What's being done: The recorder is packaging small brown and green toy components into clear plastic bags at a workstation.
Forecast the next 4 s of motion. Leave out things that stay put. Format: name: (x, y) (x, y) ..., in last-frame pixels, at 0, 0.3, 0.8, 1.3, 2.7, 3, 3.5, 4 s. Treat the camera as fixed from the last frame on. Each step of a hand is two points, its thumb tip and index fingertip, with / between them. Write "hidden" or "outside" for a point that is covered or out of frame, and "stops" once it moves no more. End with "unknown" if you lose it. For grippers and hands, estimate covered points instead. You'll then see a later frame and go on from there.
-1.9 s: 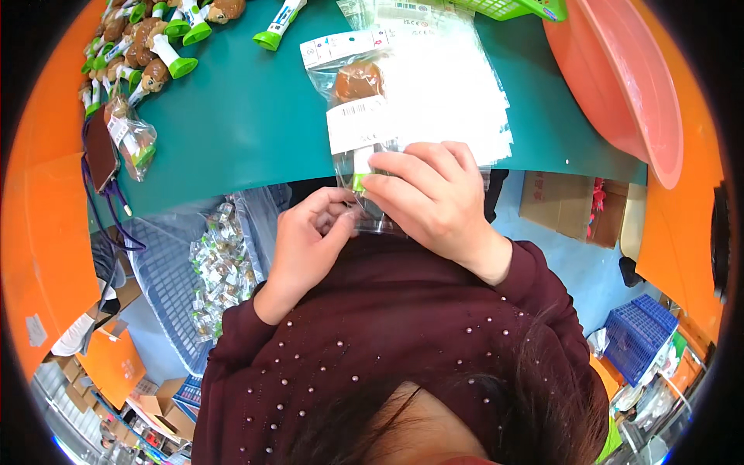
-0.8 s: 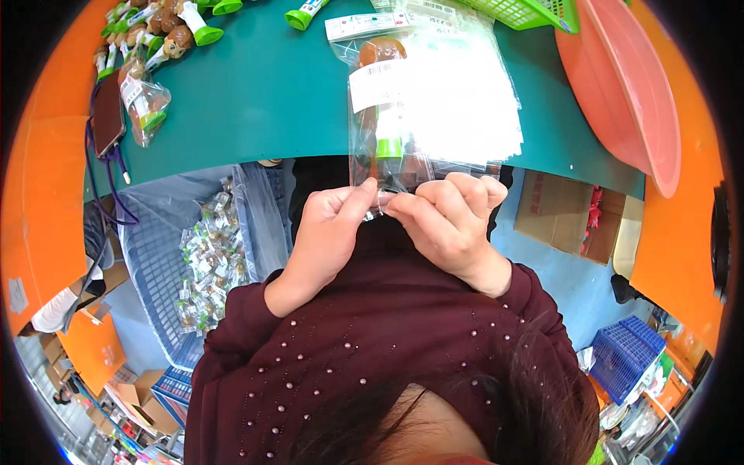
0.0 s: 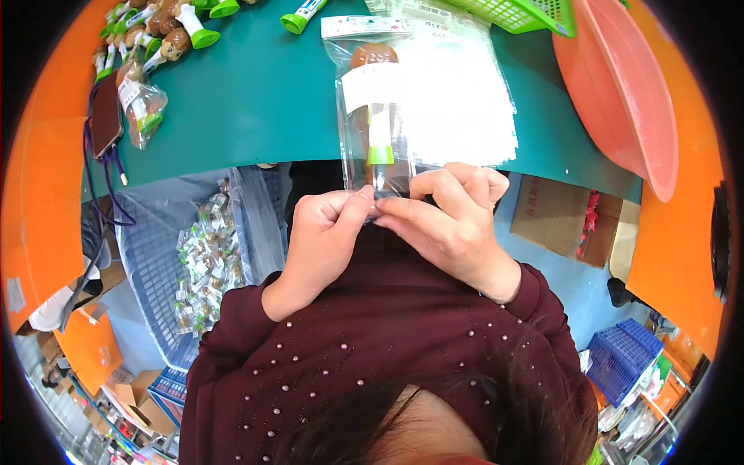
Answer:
brown and green toy in a clear bag: (375, 100) (366, 103) (360, 101) (365, 103) (359, 103) (363, 97) (363, 108) (363, 106)
thin clear adhesive backing strip: hidden (373, 206) (587, 138) hidden hidden hidden hidden hidden
left hand: (365, 188)/(382, 207) (358, 193)/(367, 209) (349, 186)/(359, 203) (317, 202)/(309, 188) (337, 192)/(352, 177) (342, 183)/(350, 167) (342, 182)/(345, 181) (344, 175)/(351, 173)
right hand: (391, 224)/(392, 204) (376, 220)/(376, 207) (630, 164)/(635, 145) unknown

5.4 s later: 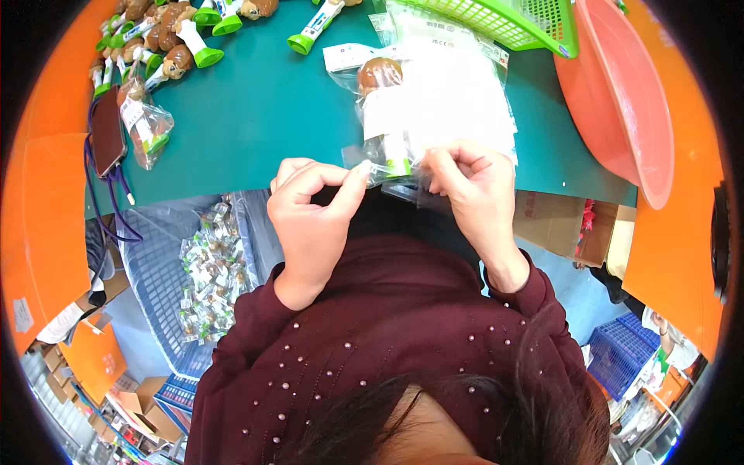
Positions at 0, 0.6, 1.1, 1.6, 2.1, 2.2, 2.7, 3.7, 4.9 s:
brown and green toy in a clear bag: (387, 116) (397, 112) (400, 110) (402, 109) (400, 108) (400, 107) (397, 106) (386, 151) (381, 146)
left hand: (363, 171)/(352, 190) (368, 151)/(350, 171) (405, 129)/(443, 102) (400, 109)/(448, 86) (399, 107)/(444, 83) (400, 105)/(444, 81) (374, 93)/(405, 60) (332, 144)/(333, 155) (326, 156)/(331, 177)
right hand: (428, 152)/(424, 167) (429, 135)/(435, 150) (457, 117)/(464, 124) (492, 88)/(490, 92) (454, 80)/(446, 98) (463, 78)/(457, 95) (433, 87)/(432, 105) (408, 140)/(415, 154) (362, 204)/(352, 183)

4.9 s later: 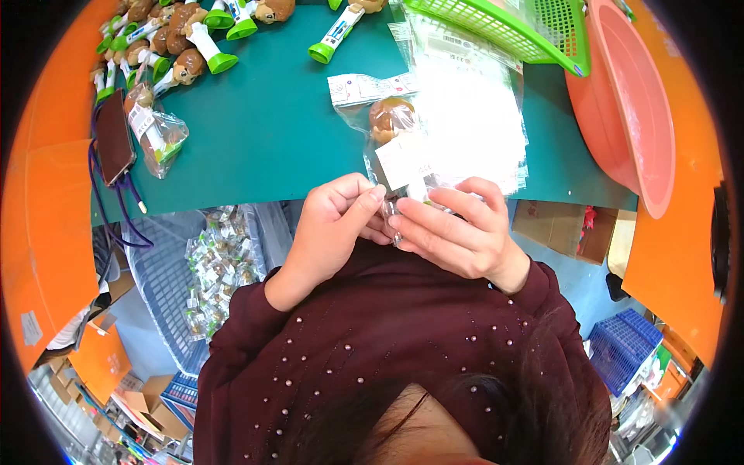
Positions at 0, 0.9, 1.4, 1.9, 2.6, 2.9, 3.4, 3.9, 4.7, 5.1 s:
brown and green toy in a clear bag: (401, 157) (391, 146) (112, 121) (125, 144) stops
brown-headed toy with white stem and green base: (202, 41) (202, 41) (202, 41) (204, 40) (457, 219) (450, 195) (454, 189) (453, 191) (438, 175) (447, 179)
clear plastic bag with barcode label: hidden hidden (465, 111) (465, 111) (465, 111) (465, 111) (463, 107) (465, 106) (462, 99) (462, 96)
left hand: (375, 189)/(379, 207) (350, 197)/(352, 186) (72, 163)/(80, 156) (201, 16)/outside (538, 193)/(559, 162) (540, 142)/(545, 114) (547, 98)/(558, 88) (553, 105)/(571, 95) (550, 110)/(577, 88) (547, 114)/(567, 91)
right hand: (409, 235)/(405, 219) (385, 228)/(363, 200) (450, 185)/(432, 154) (441, 182)/(421, 166) (566, 231)/(554, 208) (558, 200)/(568, 183) (568, 181)/(576, 167) (579, 188)/(586, 174) (578, 177)/(587, 164) (582, 183)/(590, 169)

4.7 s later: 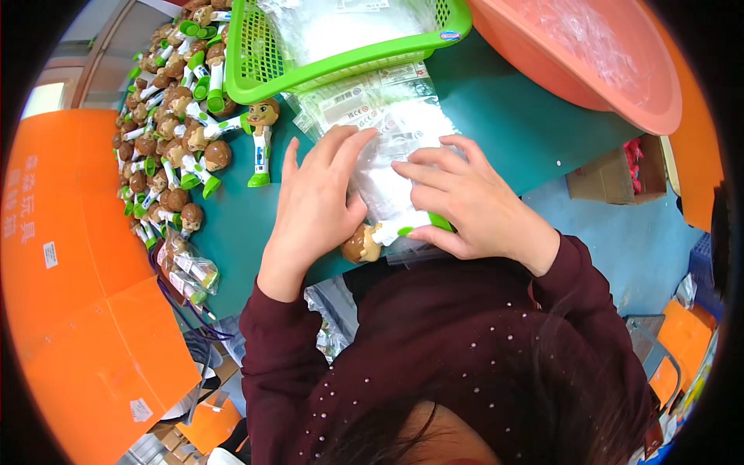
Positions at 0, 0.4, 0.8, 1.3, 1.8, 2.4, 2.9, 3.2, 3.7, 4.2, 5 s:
brown-headed toy with white stem and green base: (395, 230) (394, 235) (402, 240) (402, 275) (402, 254) (389, 241) (430, 192) (412, 178) (389, 210) (332, 258) (311, 280)
clear plastic bag with barcode label: (381, 151) (380, 148) (385, 148) (386, 151) (386, 151) (385, 151) (380, 151) (378, 146) (378, 154) (342, 185) (353, 209)
left hand: (355, 186)/(368, 133) (358, 190)/(358, 151) (350, 190)/(361, 154) (365, 195)/(362, 181) (371, 194)/(368, 178) (362, 185)/(365, 166) (354, 182)/(349, 181) (350, 187)/(327, 161) (348, 228)/(307, 178) (335, 313)/(299, 271) (313, 342)/(283, 313)
right hand: (417, 235)/(430, 209) (415, 245)/(429, 217) (425, 250)/(435, 223) (426, 279)/(443, 253) (423, 263)/(420, 232) (407, 250)/(419, 219) (451, 209)/(456, 194) (430, 186)/(429, 198) (405, 240)/(407, 220) (356, 308)/(333, 268) (322, 331)/(308, 334)

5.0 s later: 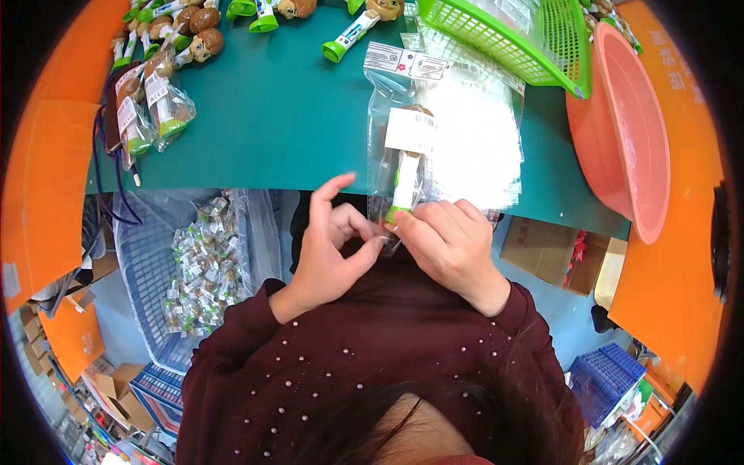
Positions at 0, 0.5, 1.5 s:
brown-headed toy with white stem and green base: (408, 160) (402, 156) (405, 140)
left hand: (378, 239)/(357, 176) (393, 232)/(398, 225) (396, 218)/(404, 213)
right hand: (406, 227)/(402, 218) (410, 221)/(405, 207) (423, 206)/(432, 189)

